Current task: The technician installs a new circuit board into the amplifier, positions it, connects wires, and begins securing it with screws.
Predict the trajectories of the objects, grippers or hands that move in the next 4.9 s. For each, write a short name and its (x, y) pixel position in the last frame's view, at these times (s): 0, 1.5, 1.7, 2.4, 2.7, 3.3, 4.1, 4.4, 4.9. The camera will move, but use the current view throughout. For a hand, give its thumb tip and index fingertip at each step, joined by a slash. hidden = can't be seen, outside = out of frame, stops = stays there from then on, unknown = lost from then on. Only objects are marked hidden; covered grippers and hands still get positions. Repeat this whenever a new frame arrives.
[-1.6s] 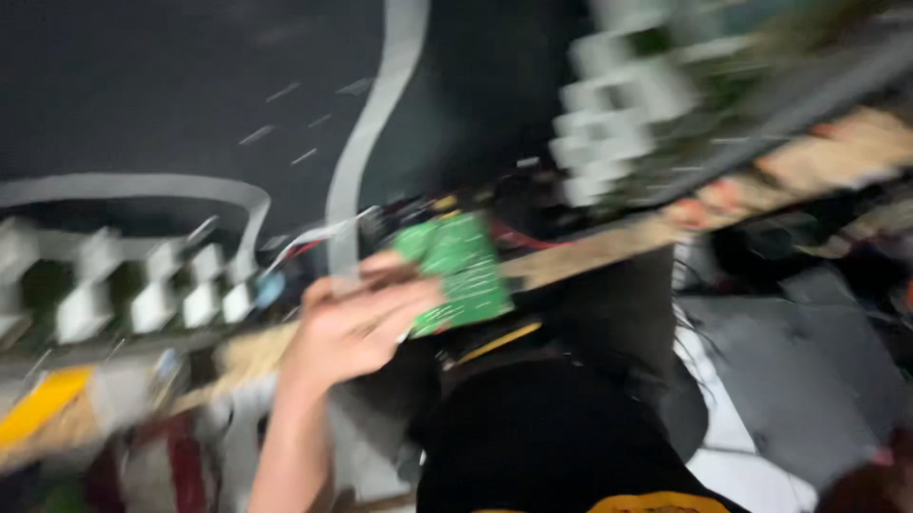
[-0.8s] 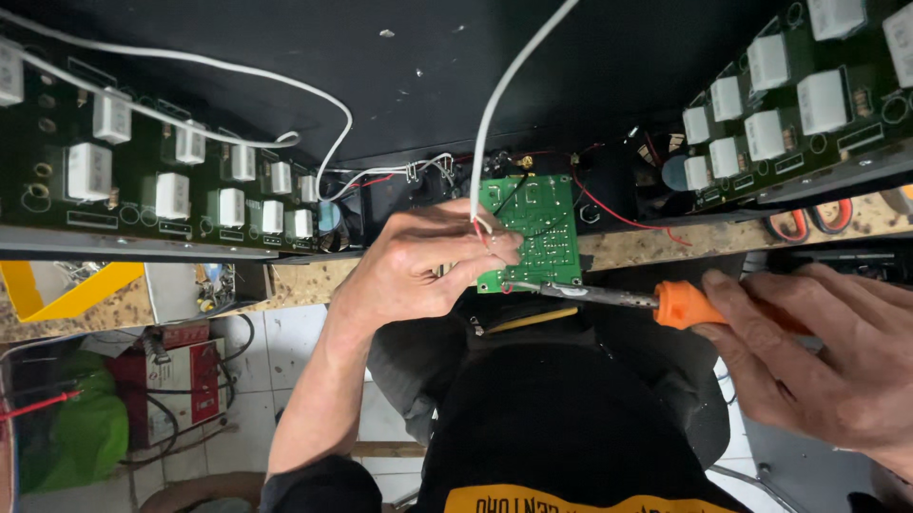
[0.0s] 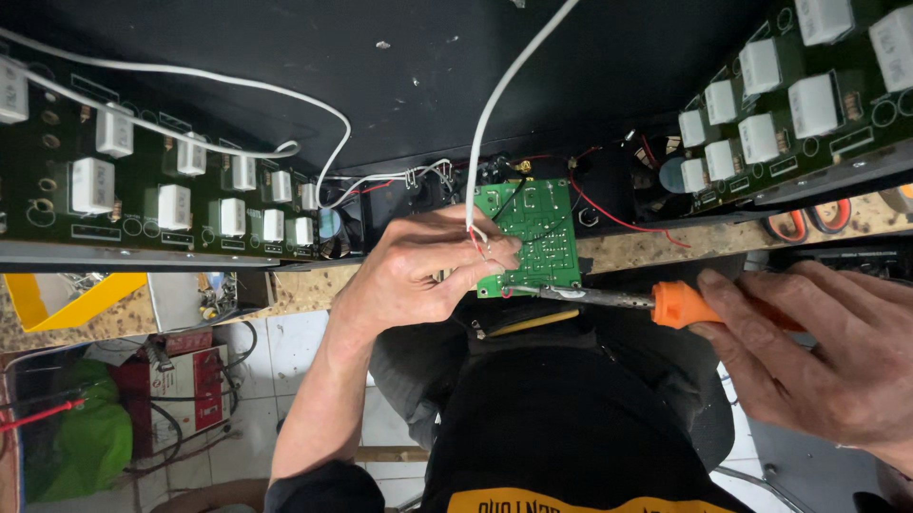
orange-handled soldering iron: (671, 304) (663, 303) (669, 297) (778, 293) (854, 301) (853, 321) (752, 309) (738, 306) (730, 309)
thin red wire: (612, 218) (612, 218) (612, 218) (612, 218) (612, 218) (606, 238) (497, 205) stops
left hand: (506, 268)/(515, 262) (507, 271)/(518, 260) (508, 269)/(514, 262) (504, 253)/(515, 241) (569, 235)/(579, 212) (561, 213)/(627, 233) (463, 229)/(516, 220) (513, 244)/(532, 220) (527, 240)/(523, 224)
right hand: (695, 321)/(703, 279) (688, 325)/(697, 279) (697, 321)/(706, 276) (810, 329)/(832, 264) (879, 324)/outside (864, 345)/(889, 295) (765, 327)/(794, 288) (745, 320)/(776, 285) (753, 328)/(771, 284)

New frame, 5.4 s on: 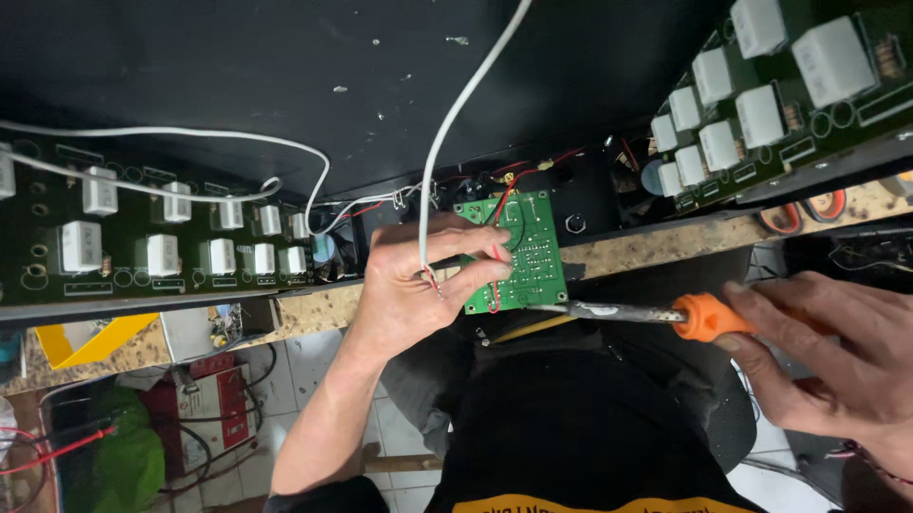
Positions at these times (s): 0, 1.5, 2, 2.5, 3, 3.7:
orange-handled soldering iron: (690, 316) (681, 322) (672, 315) (668, 311) (663, 308) (661, 307)
thin red wire: (498, 225) (517, 226) stops
right hand: (721, 333)/(731, 288) (710, 335)/(719, 298) (703, 334)/(712, 292) (702, 330)/(706, 289) (698, 330)/(700, 287) (694, 327)/(700, 288)

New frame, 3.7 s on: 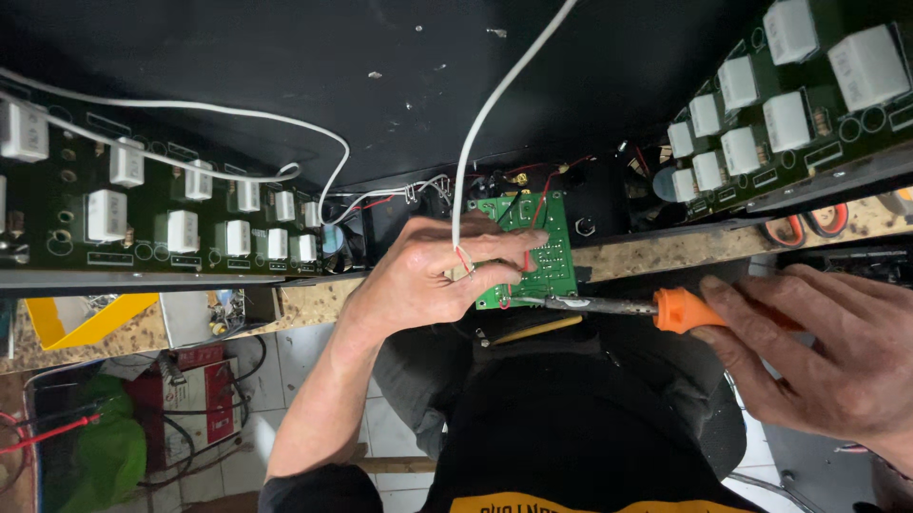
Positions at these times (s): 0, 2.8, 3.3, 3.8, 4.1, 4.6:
thin red wire: (534, 222) hidden (537, 204) stops
left hand: (524, 271)/(541, 242) (542, 260)/(542, 247) (482, 252)/(495, 210) (476, 270)/(490, 259) (483, 256)/(484, 256) (478, 249)/(482, 258)
right hand: (702, 330)/(710, 291) outside unknown

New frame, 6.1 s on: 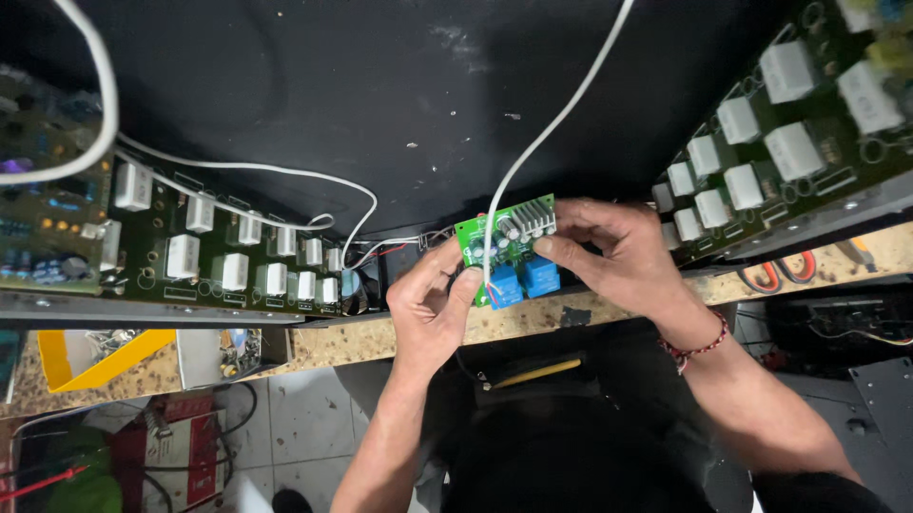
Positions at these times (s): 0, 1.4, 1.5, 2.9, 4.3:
small green circuit board with blue relays: (508, 254) (489, 247) (483, 246) (494, 253) (499, 265)
left hand: (478, 269)/(475, 233) (469, 290)/(449, 254) (457, 298)/(439, 266) (492, 300)/(466, 265) (473, 324)/(458, 283)
right hand: (533, 243)/(533, 216) (594, 238)/(588, 203) (600, 239)/(588, 205) (532, 274)/(550, 193) (555, 271)/(554, 208)

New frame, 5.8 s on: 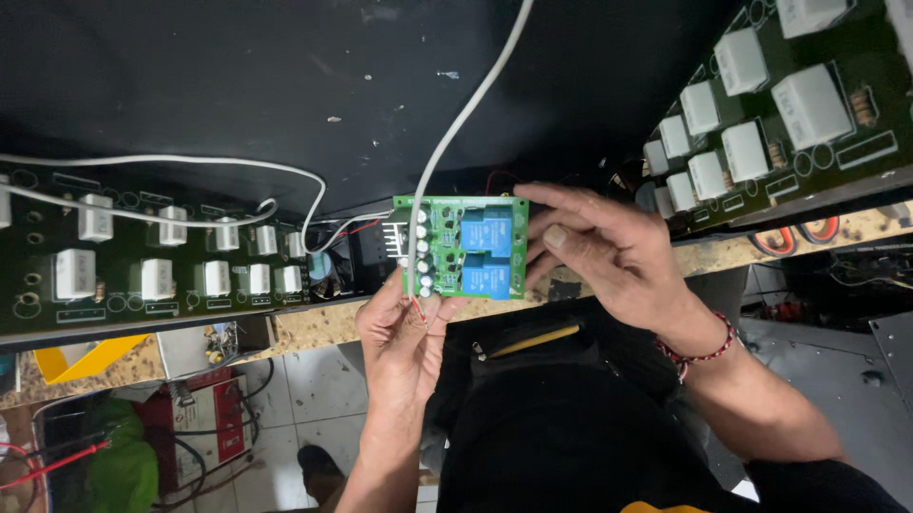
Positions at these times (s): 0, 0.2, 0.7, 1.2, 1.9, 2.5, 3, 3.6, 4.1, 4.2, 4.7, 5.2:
small green circuit board with blue relays: (461, 248) (462, 248) (469, 252) (483, 257) (485, 257) (485, 253) (479, 248) (488, 245) (484, 242) (487, 239) (519, 249) (634, 265)
left hand: (427, 303)/(421, 260) (432, 301)/(424, 260) (434, 295)/(428, 257) (436, 292)/(423, 248) (439, 299)/(422, 256) (434, 296)/(417, 249) (433, 291)/(413, 242) (438, 291)/(416, 244) (436, 291)/(418, 246) (440, 290)/(422, 243) (471, 294)/(487, 264) (577, 297)/(621, 297)
right hand: (550, 236)/(520, 191) (550, 239)/(523, 194) (533, 266)/(524, 203) (551, 284)/(551, 234) (552, 293)/(560, 235) (547, 292)/(557, 232) (539, 282)/(550, 225) (544, 276)/(552, 218) (542, 270)/(546, 208) (544, 263)/(547, 203) (544, 249)/(543, 229) (656, 282)/(642, 260)

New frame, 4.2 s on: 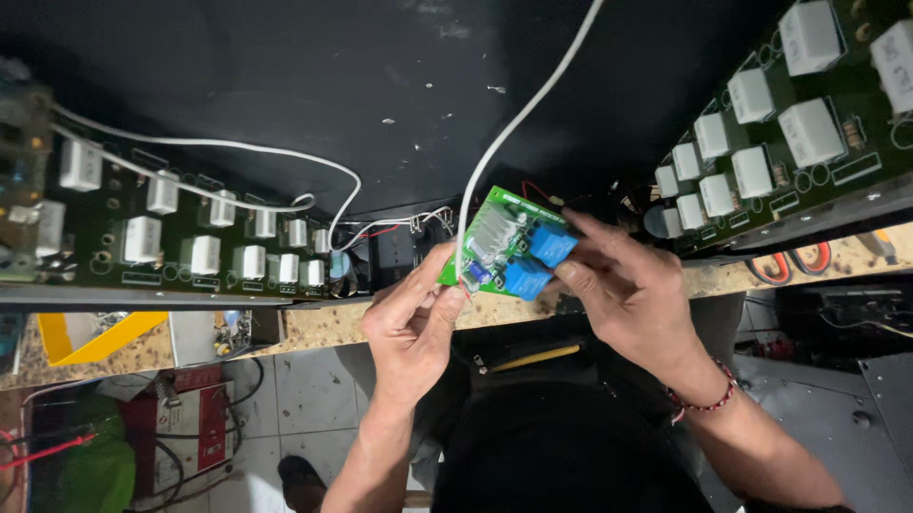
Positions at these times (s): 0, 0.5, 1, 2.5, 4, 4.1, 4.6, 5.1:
small green circuit board with blue relays: (511, 244) (541, 254) (646, 276) (618, 312) (608, 288) stops
thin red wire: (525, 188) (525, 188) (525, 188) (606, 254) (580, 235) stops
left hand: (464, 288)/(451, 242) (498, 289)/(518, 260) (595, 300)/(637, 300) (598, 309)/(626, 327) (589, 291)/(607, 306) (585, 290)/(605, 306) (586, 289)/(602, 307) (588, 296)/(609, 304)
right hand: (562, 270)/(568, 215) (562, 258)/(562, 239) (664, 296)/(652, 274) (906, 157)/outside (812, 368)/(813, 307) (806, 369)/(809, 307) (799, 358)/(810, 299) (798, 356)/(811, 298)

